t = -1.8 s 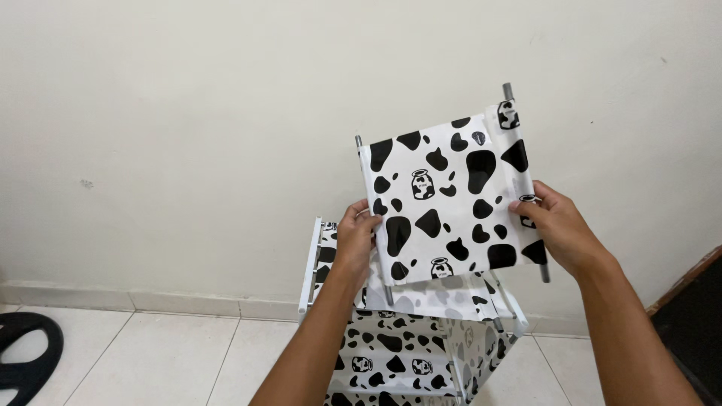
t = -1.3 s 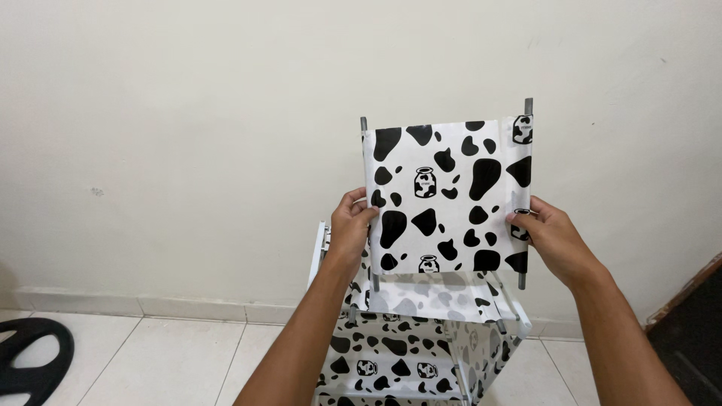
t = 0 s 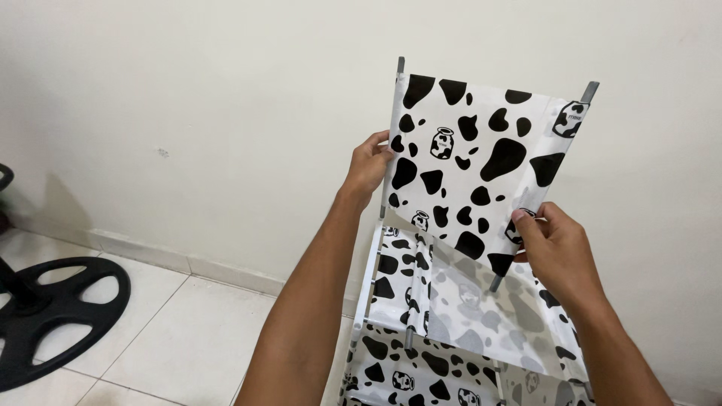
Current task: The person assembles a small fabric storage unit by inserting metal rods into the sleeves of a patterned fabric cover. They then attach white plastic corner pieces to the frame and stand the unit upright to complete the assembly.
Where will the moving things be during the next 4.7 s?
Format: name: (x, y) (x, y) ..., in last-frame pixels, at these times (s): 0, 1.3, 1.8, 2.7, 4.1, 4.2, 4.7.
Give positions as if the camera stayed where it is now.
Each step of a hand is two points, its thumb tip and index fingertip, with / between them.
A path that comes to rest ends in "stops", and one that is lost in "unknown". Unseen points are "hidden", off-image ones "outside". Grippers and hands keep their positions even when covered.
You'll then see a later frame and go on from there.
cow-print fabric panel with two rods: (474, 171) (453, 184) (436, 192) (396, 170) (373, 201) (372, 202) (368, 215)
left hand: (391, 151)/(397, 134) (390, 158)/(397, 144) (393, 172)/(394, 158) (361, 275)/(372, 279) (358, 309)/(356, 305) (359, 307)/(356, 302) (356, 313)/(353, 294)
right hand: (517, 212)/(511, 225) (465, 237)/(458, 244) (413, 243)/(415, 257) (363, 244)/(378, 250) (373, 111)/(365, 99) (363, 121)/(352, 116) (346, 126)/(333, 124)

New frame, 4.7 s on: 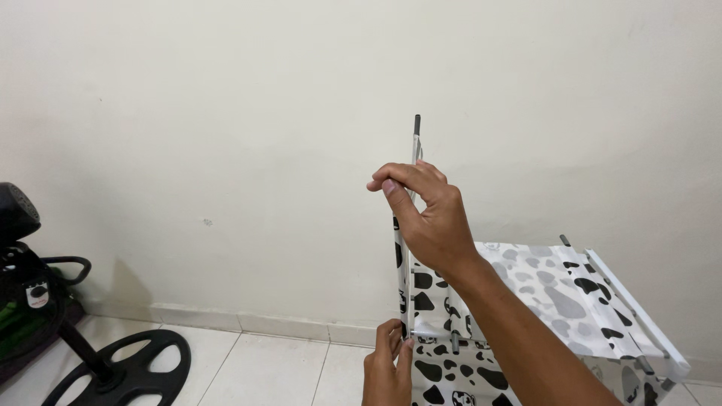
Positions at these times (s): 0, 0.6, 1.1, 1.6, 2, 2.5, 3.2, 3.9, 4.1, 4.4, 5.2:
cow-print fabric panel with two rods: (404, 250) (394, 248) (370, 266) (370, 266) (447, 253) (451, 249) (451, 245) (444, 252) (444, 253) (437, 260) (442, 261)
left hand: (405, 342)/(400, 325) (412, 361)/(384, 340) (325, 312)/(332, 310) (406, 224)/(408, 225) (419, 260)/(425, 253) (427, 267)/(434, 265) (422, 255)/(433, 255) (420, 253)/(435, 260) (418, 254)/(433, 262) (415, 249)/(429, 257) (418, 233)/(435, 242)
right hand: (384, 184)/(373, 184) (417, 176)/(407, 150) (418, 202)/(412, 198) (472, 141)/(477, 132) (455, 150)/(454, 144) (445, 145)/(444, 134) (434, 144)/(428, 134) (436, 145)/(432, 138) (432, 146)/(431, 140) (430, 138)/(423, 143) (430, 132)/(431, 150)

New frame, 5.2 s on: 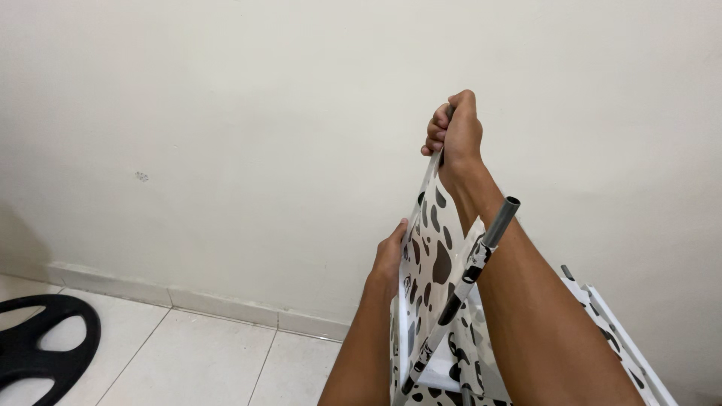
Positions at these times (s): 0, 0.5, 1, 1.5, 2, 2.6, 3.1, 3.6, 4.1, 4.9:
cow-print fabric panel with two rods: (430, 257) (428, 252) (428, 253) (431, 249) (425, 253) (438, 281) (446, 316) (419, 315) stops
cow-print fabric panel with two rods: (485, 344) (485, 344) (485, 344) (485, 344) (485, 344) (485, 344) (485, 344) (485, 344) (463, 307) (542, 285)
left hand: (406, 221)/(419, 233) (402, 226)/(416, 239) (401, 230)/(416, 243) (397, 237)/(400, 241) (396, 366)/(395, 351) (411, 399)/(398, 385) (410, 402)/(394, 386) outside (394, 326)/(374, 303) (532, 364)/(507, 345)
right hand: (456, 99)/(453, 123) (454, 98)/(454, 122) (456, 102)/(455, 124) (500, 95)/(491, 106) (496, 158)/(448, 177) (511, 196)/(482, 222) (497, 193)/(471, 216) (533, 249)/(521, 247) (534, 333)/(544, 314) (570, 297)/(548, 284)

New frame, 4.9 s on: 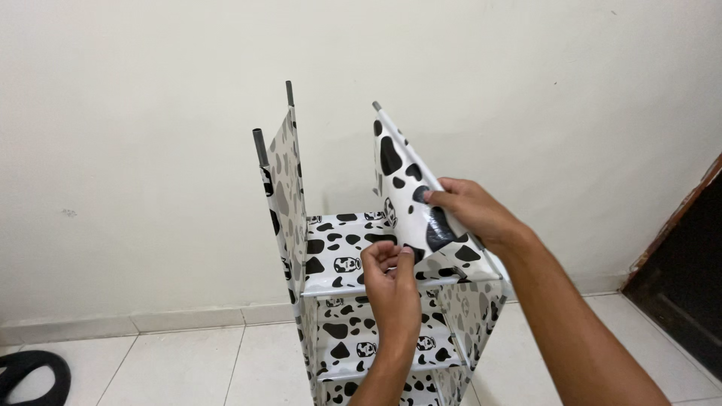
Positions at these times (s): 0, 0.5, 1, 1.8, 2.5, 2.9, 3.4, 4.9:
cow-print fabric panel with two rods: (415, 197) (440, 171) (411, 175) (427, 175) (444, 156) (453, 157) (517, 151) (529, 157)
left hand: (408, 247)/(397, 244) (389, 222)/(402, 222) (352, 212)/(349, 205) (362, 209)/(361, 201) (341, 178)/(366, 173) (373, 149)/(373, 146) (436, 127)/(437, 127) (450, 129)/(452, 128)
right hand: (428, 198)/(421, 197) (496, 168)/(480, 161) (478, 189)/(471, 190) (483, 202)/(483, 210) (537, 136)/(519, 132) (544, 133)/(536, 137) (600, 138)/(595, 142) (608, 137)/(602, 142)

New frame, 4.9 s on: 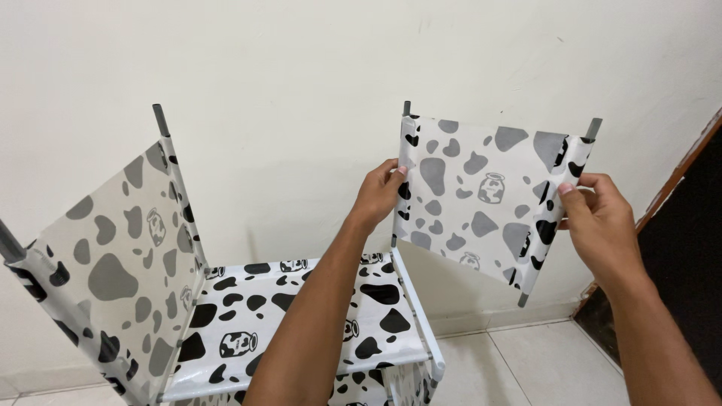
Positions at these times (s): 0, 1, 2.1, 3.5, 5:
cow-print fabric panel with two rods: (485, 201) (450, 214) (453, 217) (460, 217) (463, 239)
left hand: (403, 169)/(407, 166) (388, 215)/(396, 209) (390, 225)/(395, 220) (398, 234)/(407, 231) (394, 242)/(404, 239)
right hand: (563, 183)/(559, 186) (487, 213)/(489, 216) (484, 228)/(488, 232) (417, 80)/(417, 104) (412, 89)/(414, 106)

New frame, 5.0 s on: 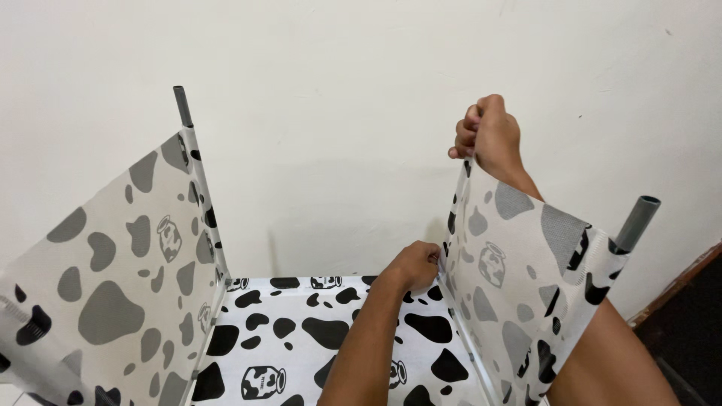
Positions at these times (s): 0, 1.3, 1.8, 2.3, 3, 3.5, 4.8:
cow-print fabric panel with two rods: (519, 282) (496, 278) (537, 349) (518, 331) (532, 347) (525, 336) (554, 331)
left hand: (429, 267)/(439, 264) (435, 266)/(434, 245) (478, 337)/(464, 291) outside/(498, 377) outside outside outside/(495, 396)
right hand: (486, 101)/(488, 123) (537, 88)/(489, 112) (690, 197)/(594, 213) (686, 252)/(622, 237) (672, 229)/(641, 270) (691, 239)/(664, 288) outside/(650, 287)

